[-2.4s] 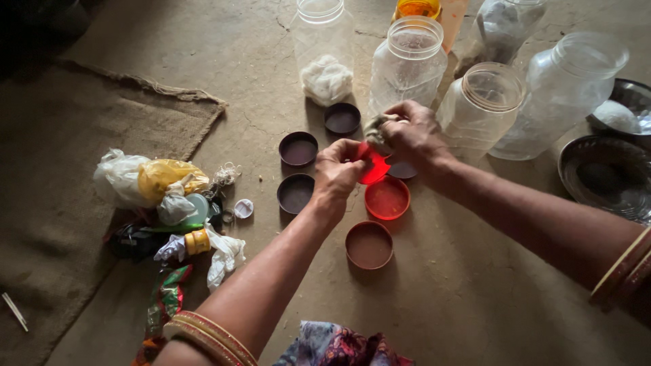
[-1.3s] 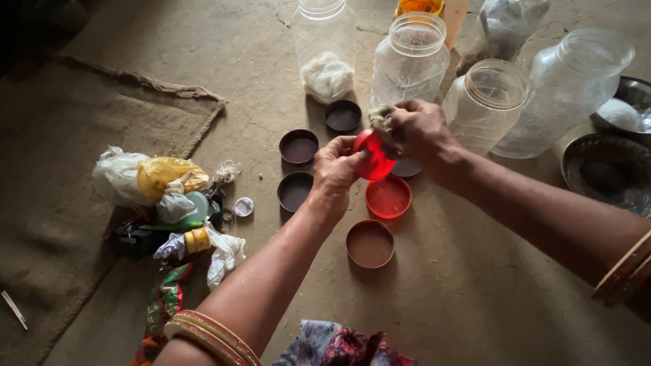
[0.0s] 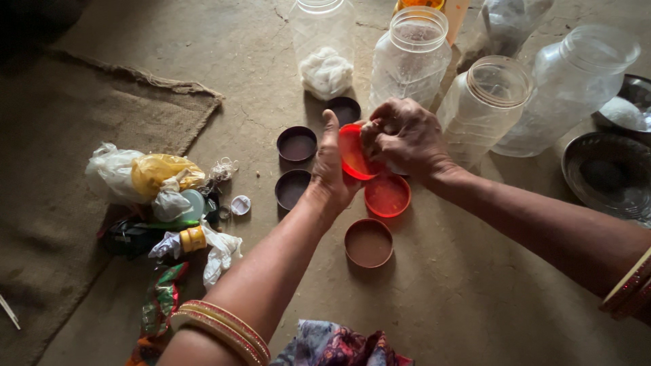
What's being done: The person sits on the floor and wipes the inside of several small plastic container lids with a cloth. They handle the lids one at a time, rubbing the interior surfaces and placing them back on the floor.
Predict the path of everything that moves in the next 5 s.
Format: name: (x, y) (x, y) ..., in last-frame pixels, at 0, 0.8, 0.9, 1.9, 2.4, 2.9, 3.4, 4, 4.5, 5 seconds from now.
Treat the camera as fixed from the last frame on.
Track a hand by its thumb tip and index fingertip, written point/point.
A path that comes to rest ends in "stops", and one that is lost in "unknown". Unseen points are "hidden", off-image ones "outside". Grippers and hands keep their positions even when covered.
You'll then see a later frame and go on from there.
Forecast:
red plastic lid: (358, 150) (350, 152) (344, 145) (357, 153) (362, 157) (363, 166) (359, 156) (355, 150) (361, 152) (363, 162)
small beige wiping cloth: (372, 135) (354, 141) (350, 150) (357, 150) (365, 139) (362, 139) (368, 159) (359, 144) (372, 139) (362, 133)
left hand: (324, 112)/(374, 115) (319, 114)/(365, 122) (317, 113)/(359, 121) (332, 116)/(364, 133) (335, 114)/(372, 128) (342, 120)/(374, 132) (337, 112)/(364, 135) (328, 107)/(363, 120) (334, 112)/(370, 125) (344, 114)/(374, 125)
right hand: (375, 134)/(377, 124) (355, 154)/(349, 131) (355, 161)/(338, 136) (365, 133)/(364, 145) (374, 149)/(374, 130) (357, 145)/(369, 128) (367, 170)/(379, 159) (357, 154)/(353, 143) (377, 146)/(374, 128) (363, 144)/(367, 122)

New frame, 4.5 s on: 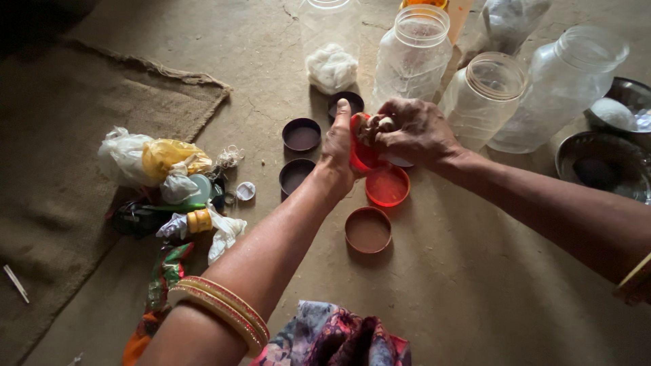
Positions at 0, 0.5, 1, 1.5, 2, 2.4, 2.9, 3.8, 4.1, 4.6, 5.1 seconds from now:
red plastic lid: (364, 143) (365, 152) (360, 147) (350, 145) (342, 128) (326, 122) (313, 110) (303, 96) stops
dark brown plastic lid: (346, 106) (346, 106) (346, 106) (346, 106) (346, 106) (346, 106) (346, 106) (346, 106) (346, 106) (345, 106) (347, 121)
small beige wiping cloth: (375, 129) (366, 123) (369, 149) (358, 148) (360, 122) (344, 108) (342, 108) (342, 114) (344, 128) (349, 123) (350, 132)
left hand: (339, 102)/(374, 117) (349, 105)/(378, 118) (340, 112)/(360, 132) (332, 118)/(351, 134) (335, 113)/(356, 117) (305, 112)/(319, 126) (295, 111)/(304, 115) (296, 107)/(297, 109) (299, 106)/(293, 98) (334, 110)/(334, 104) (334, 114)/(357, 128)
right hand: (381, 136)/(378, 119) (367, 134)/(372, 112) (373, 159)/(386, 155) (356, 152)/(358, 155) (358, 128)/(363, 121) (359, 109)/(348, 103) (343, 114)/(340, 109) (341, 106)/(351, 107) (349, 124)/(347, 116) (352, 128)/(354, 124) (350, 130)/(347, 134)

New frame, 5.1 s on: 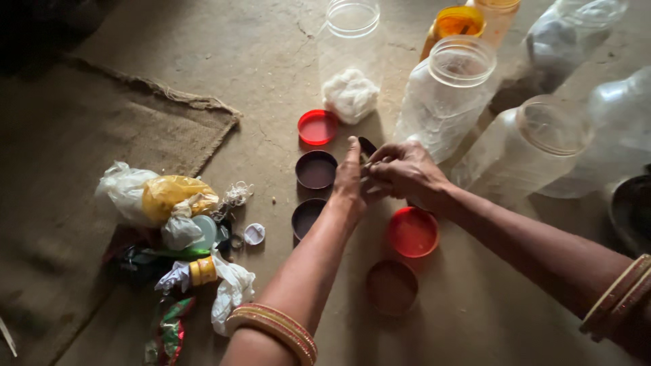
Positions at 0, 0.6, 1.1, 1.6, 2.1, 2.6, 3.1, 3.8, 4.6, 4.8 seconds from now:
dark brown plastic lid: (368, 158) (385, 175) (388, 179) (397, 179) (392, 179) (405, 189) (415, 187) (438, 197) (429, 195) (436, 199)
small beige wiping cloth: (370, 167) (386, 156) (386, 167) (400, 162) (393, 166) (408, 165) (415, 178) (436, 197) (425, 174) (432, 168)
left hand: (351, 141)/(376, 155) (353, 139)/(391, 144) (361, 139)/(394, 146) (366, 131)/(414, 144) (361, 132)/(404, 148) (376, 136)/(409, 148) (384, 134)/(411, 148) (407, 138)/(435, 166) (397, 130)/(429, 148) (406, 131)/(437, 150)
right hand: (371, 165)/(367, 167) (399, 164)/(391, 132) (395, 173)/(386, 150) (419, 164)/(397, 148) (393, 180)/(383, 165) (408, 166)/(406, 154) (425, 173)/(414, 165) (443, 204)/(433, 193) (430, 188)/(420, 152) (427, 160)/(432, 155)

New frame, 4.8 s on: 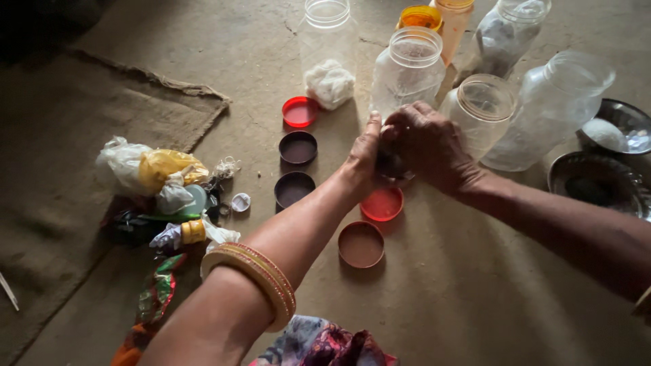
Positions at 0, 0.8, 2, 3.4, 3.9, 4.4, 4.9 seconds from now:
small beige wiping cloth: (392, 137) (389, 144) (404, 145) (393, 134) (410, 146) (397, 133) (395, 133)
left hand: (375, 114)/(401, 132) (374, 108)/(401, 127) (382, 122)/(409, 146) (379, 111)/(406, 127) (387, 117)/(406, 137) (381, 113)/(409, 122) (377, 113)/(403, 124)
right hand: (387, 130)/(391, 126) (388, 142)/(387, 147) (402, 140)/(419, 140) (399, 145)/(398, 133) (405, 154)/(415, 142) (389, 138)/(392, 139) (399, 138)/(396, 127)

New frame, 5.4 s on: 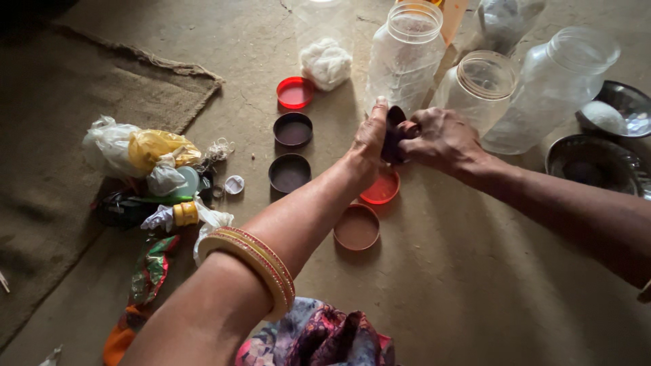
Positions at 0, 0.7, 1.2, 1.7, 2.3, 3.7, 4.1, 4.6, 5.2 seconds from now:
dark brown plastic lid: (395, 135) (386, 134) (387, 133) (369, 137) (375, 129) (384, 132) (384, 145) (383, 132) (388, 141)
small beige wiping cloth: (407, 131) (391, 143) (412, 103) (384, 119) (385, 138) (398, 148) (383, 130) (395, 150) (408, 131)
left hand: (381, 92)/(404, 110) (376, 96)/(397, 121) (393, 97)/(390, 118) (362, 93)/(374, 119) (361, 107)/(365, 120) (373, 114)/(376, 119) (380, 123)/(384, 131) (371, 112)/(376, 119) (374, 121)/(378, 129)
right hand: (400, 144)/(413, 132) (388, 160)/(388, 144) (412, 112)/(411, 100) (395, 155)/(389, 139) (393, 149)/(395, 134) (397, 156)/(398, 140) (388, 130)/(386, 114) (390, 154)/(392, 143) (410, 129)/(410, 122)

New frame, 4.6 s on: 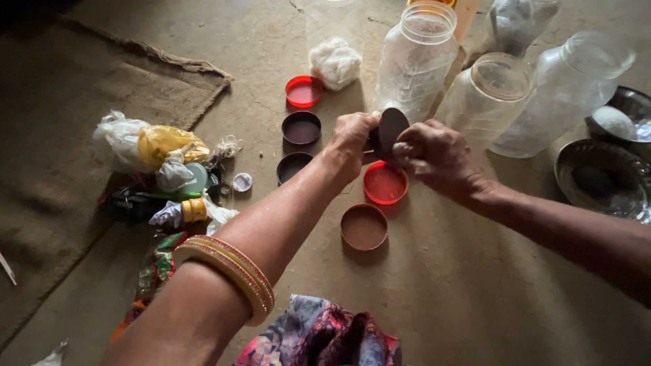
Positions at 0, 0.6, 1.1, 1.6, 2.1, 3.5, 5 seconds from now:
dark brown plastic lid: (392, 133) (397, 142) (394, 145) (415, 144) (400, 153) (395, 153) (403, 152)
small beige wiping cloth: (404, 150) (418, 132) (403, 128) (422, 114) (404, 137) (391, 131) (400, 125)
left hand: (381, 113)/(385, 120) (383, 122)/(387, 130) (397, 129)/(397, 132) (412, 159)/(417, 148) (407, 166)/(404, 161) (409, 170)/(400, 159) (410, 168)/(413, 151)
right hand: (399, 155)/(401, 144) (419, 130)/(420, 123) (406, 134)/(404, 118) (424, 115)/(420, 113) (412, 122)/(400, 118) (386, 133)/(378, 120) (420, 117)/(415, 120)

